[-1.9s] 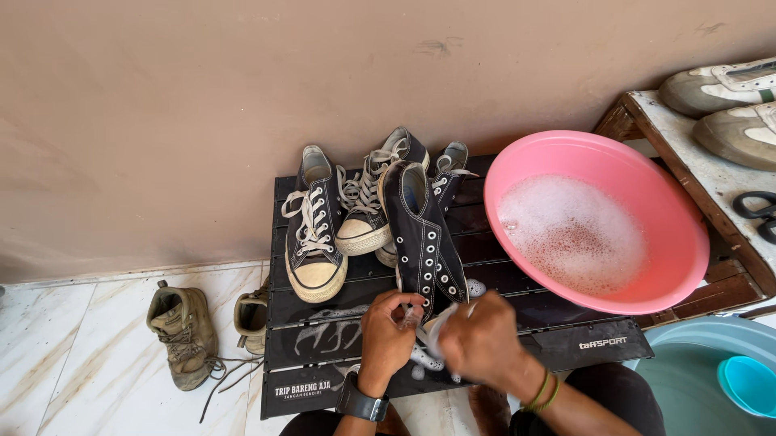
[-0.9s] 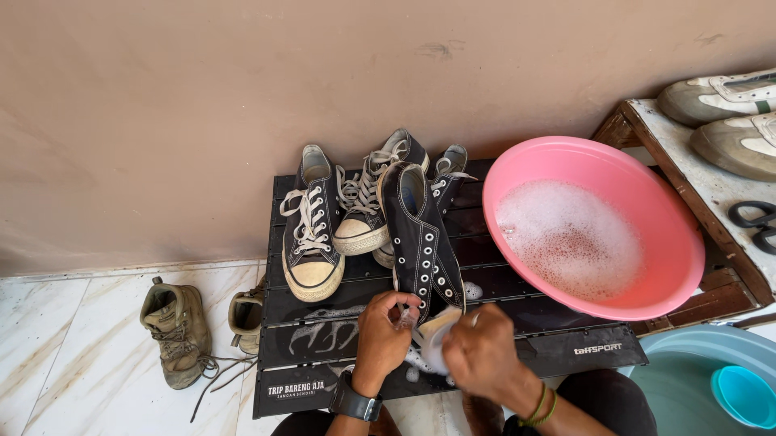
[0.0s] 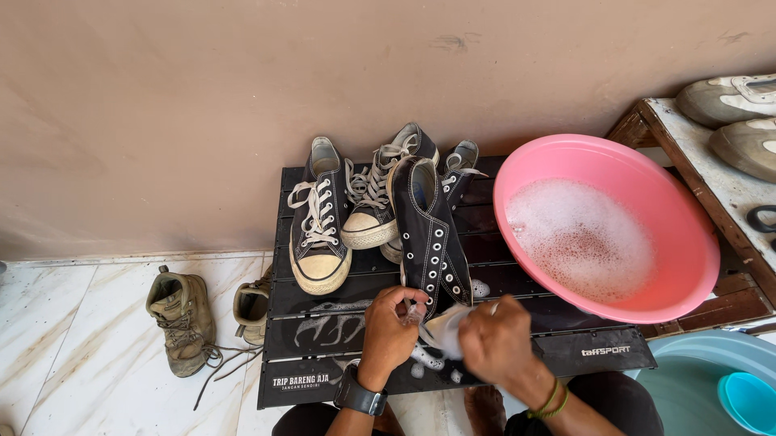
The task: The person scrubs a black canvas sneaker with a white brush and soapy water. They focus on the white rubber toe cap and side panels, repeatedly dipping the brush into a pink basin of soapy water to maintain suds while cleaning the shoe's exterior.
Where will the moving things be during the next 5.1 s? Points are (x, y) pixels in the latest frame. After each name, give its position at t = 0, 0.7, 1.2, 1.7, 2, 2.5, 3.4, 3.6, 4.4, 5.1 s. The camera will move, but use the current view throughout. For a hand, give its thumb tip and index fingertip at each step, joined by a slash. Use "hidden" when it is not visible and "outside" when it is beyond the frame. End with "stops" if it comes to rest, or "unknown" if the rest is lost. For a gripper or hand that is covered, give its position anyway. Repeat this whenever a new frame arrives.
unlaced black canvas sneaker: (429, 248) (429, 250) (430, 249) (439, 253) (442, 253) (446, 255) (441, 254) stops
left hand: (420, 308)/(428, 303) (421, 309)/(428, 304) (426, 310)/(430, 306) (396, 285)/(392, 269) (405, 292)/(405, 267) (412, 292)/(407, 265) (409, 292)/(402, 266) (406, 291)/(400, 265) (411, 299)/(396, 268) (401, 296)/(399, 277)
right hand: (470, 319)/(480, 343) (469, 314)/(482, 338) (481, 302)/(497, 331) (473, 298)/(494, 320) (476, 301)/(475, 328) (475, 311)/(484, 332) (464, 316)/(478, 338) (472, 306)/(496, 325) (470, 310)/(495, 332) (468, 304)/(491, 325)

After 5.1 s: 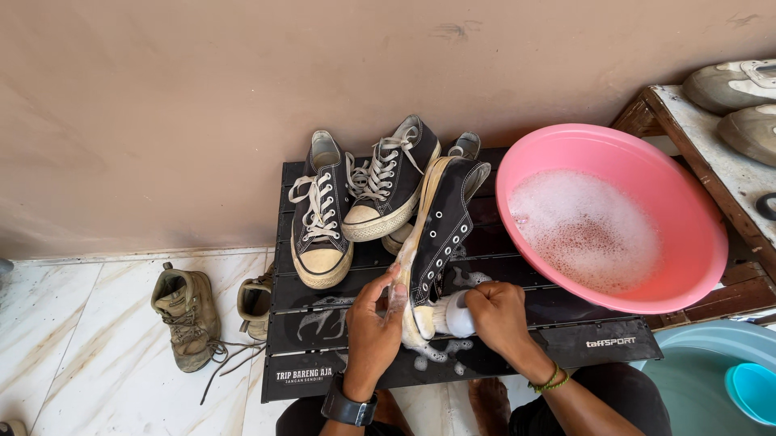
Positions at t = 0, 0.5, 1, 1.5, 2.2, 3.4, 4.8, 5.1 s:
white scrub brush: (455, 315) (435, 331) (479, 319) (456, 320) (466, 310) (458, 322) (462, 308) (440, 341)
left hand: (403, 288)/(401, 269) (413, 290)/(393, 266) (401, 289)/(397, 266) (406, 269)/(407, 257) (408, 279)/(409, 258) (447, 345)/(447, 282) (428, 347)/(442, 283) (427, 347)/(439, 284)
right hand: (471, 295)/(495, 316) (446, 305)/(455, 338) (496, 302)/(499, 332) (453, 324)/(475, 346) (489, 286)/(503, 313) (468, 325)/(478, 344) (469, 324)/(481, 339) (438, 356)/(461, 373)

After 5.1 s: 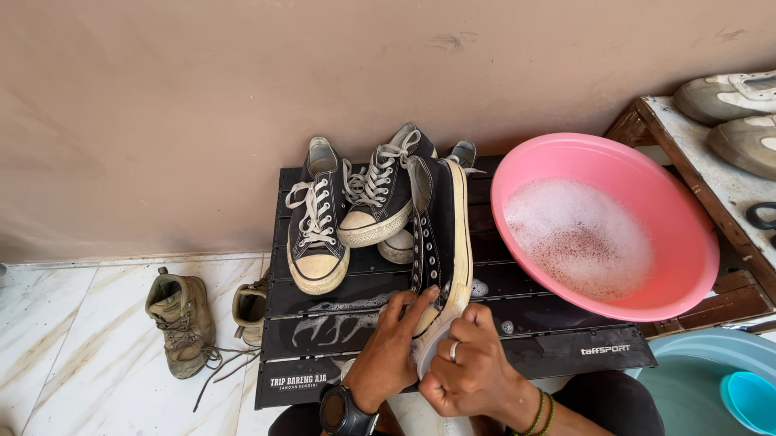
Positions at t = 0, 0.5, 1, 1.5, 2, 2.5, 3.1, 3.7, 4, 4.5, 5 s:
white scrub brush: (435, 346) (432, 344) (451, 316) (464, 299) (434, 338) (429, 349) (457, 305) (442, 333) (461, 301) (456, 314) (435, 350)
left hand: (423, 353)/(435, 289) (419, 352)/(431, 287) (405, 356)/(433, 287) (407, 356)/(436, 288) (398, 350)/(432, 286) (397, 351)/(428, 288) (409, 355)/(434, 289) (400, 354)/(431, 289) (408, 355)/(434, 290) (405, 356)/(434, 289) (398, 352)/(430, 289)
right hand: (433, 361)/(456, 379) (438, 359)/(453, 380) (454, 332)/(464, 348) (482, 300)/(499, 322) (439, 357)/(449, 371) (428, 372)/(448, 388) (468, 310)/(490, 330) (446, 352)/(458, 367) (475, 308)/(495, 328) (463, 332)/(475, 351) (441, 370)/(458, 383)

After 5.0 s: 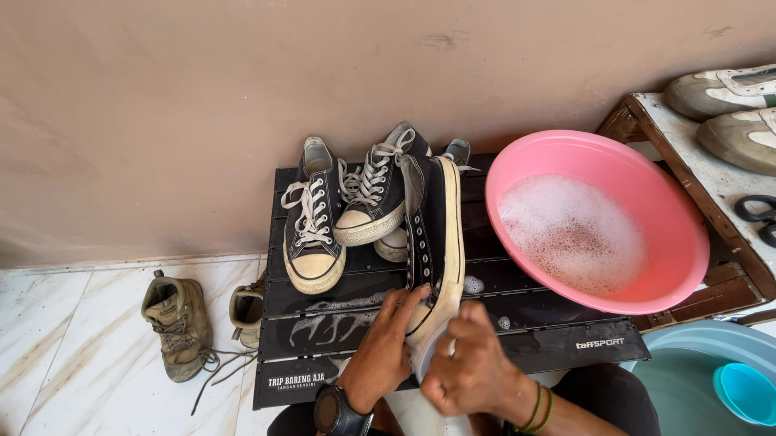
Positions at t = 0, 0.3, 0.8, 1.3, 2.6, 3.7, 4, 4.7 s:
unlaced black canvas sneaker: (435, 248) (438, 247) (438, 246) (438, 247) (437, 247) (447, 260) (445, 263) (440, 265)
white scrub brush: (432, 348) (449, 316) (425, 340) (435, 331) (457, 296) stops
left hand: (396, 351)/(427, 287) (406, 361)/(428, 285) (404, 351)/(425, 288) (390, 351)/(424, 289) (416, 348)/(422, 286) (407, 346)/(428, 294) (392, 343)/(418, 294) (383, 339)/(418, 292)
right hand: (438, 366)/(455, 380) (453, 333)/(457, 348) (429, 354)/(449, 371) (436, 345)/(443, 357) (470, 298)/(488, 318) (471, 287)/(490, 309) (474, 293)/(491, 311) (475, 286)/(494, 305)

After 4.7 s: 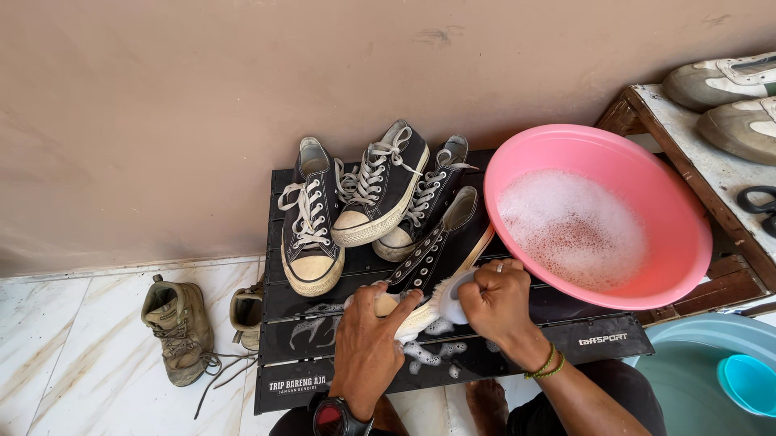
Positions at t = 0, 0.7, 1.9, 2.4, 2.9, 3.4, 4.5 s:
white scrub brush: (455, 298) (450, 304) (438, 314) (433, 320) (443, 309) (436, 313) (436, 305)
left hand: (382, 340)/(417, 292) (385, 342)/(415, 293) (392, 347)/(416, 294) (392, 343)/(416, 293) (391, 346)/(416, 294) (402, 346)/(415, 290) (400, 341)/(409, 284)
right hand: (475, 284)/(494, 303) (466, 294)/(469, 316) (451, 297)/(459, 316) (448, 301)/(462, 325) (459, 284)/(466, 314) (431, 290)/(457, 321) (416, 336)/(433, 297)

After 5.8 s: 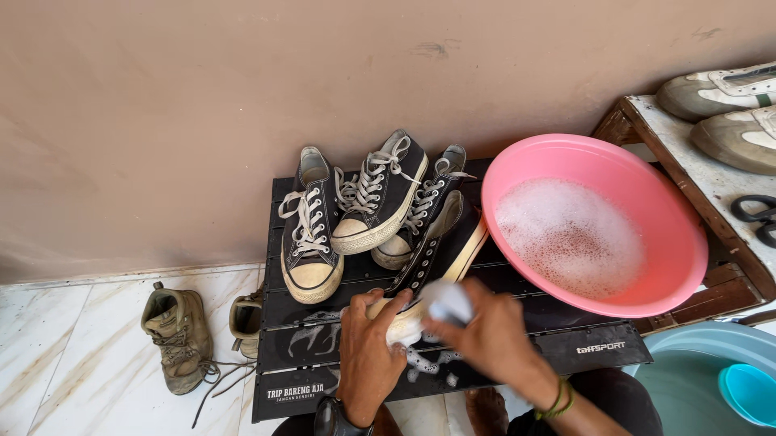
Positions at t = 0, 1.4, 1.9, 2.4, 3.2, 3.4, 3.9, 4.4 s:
white scrub brush: (445, 303) (417, 331) (444, 301) (421, 328) (449, 298) (434, 314) (439, 309) (427, 320)
left hand: (396, 347)/(407, 292) (416, 339)/(404, 292) (396, 347)/(405, 292) (415, 346)/(404, 292) (411, 343)/(408, 298) (414, 342)/(408, 299) (400, 347)/(405, 301) (394, 347)/(404, 298)
right hand: (424, 325)/(449, 298) (398, 357)/(422, 327) (421, 324)/(441, 293) (407, 356)/(420, 320) (427, 318)/(446, 291) (416, 339)/(431, 308) (417, 339)/(431, 309) (409, 345)/(416, 316)

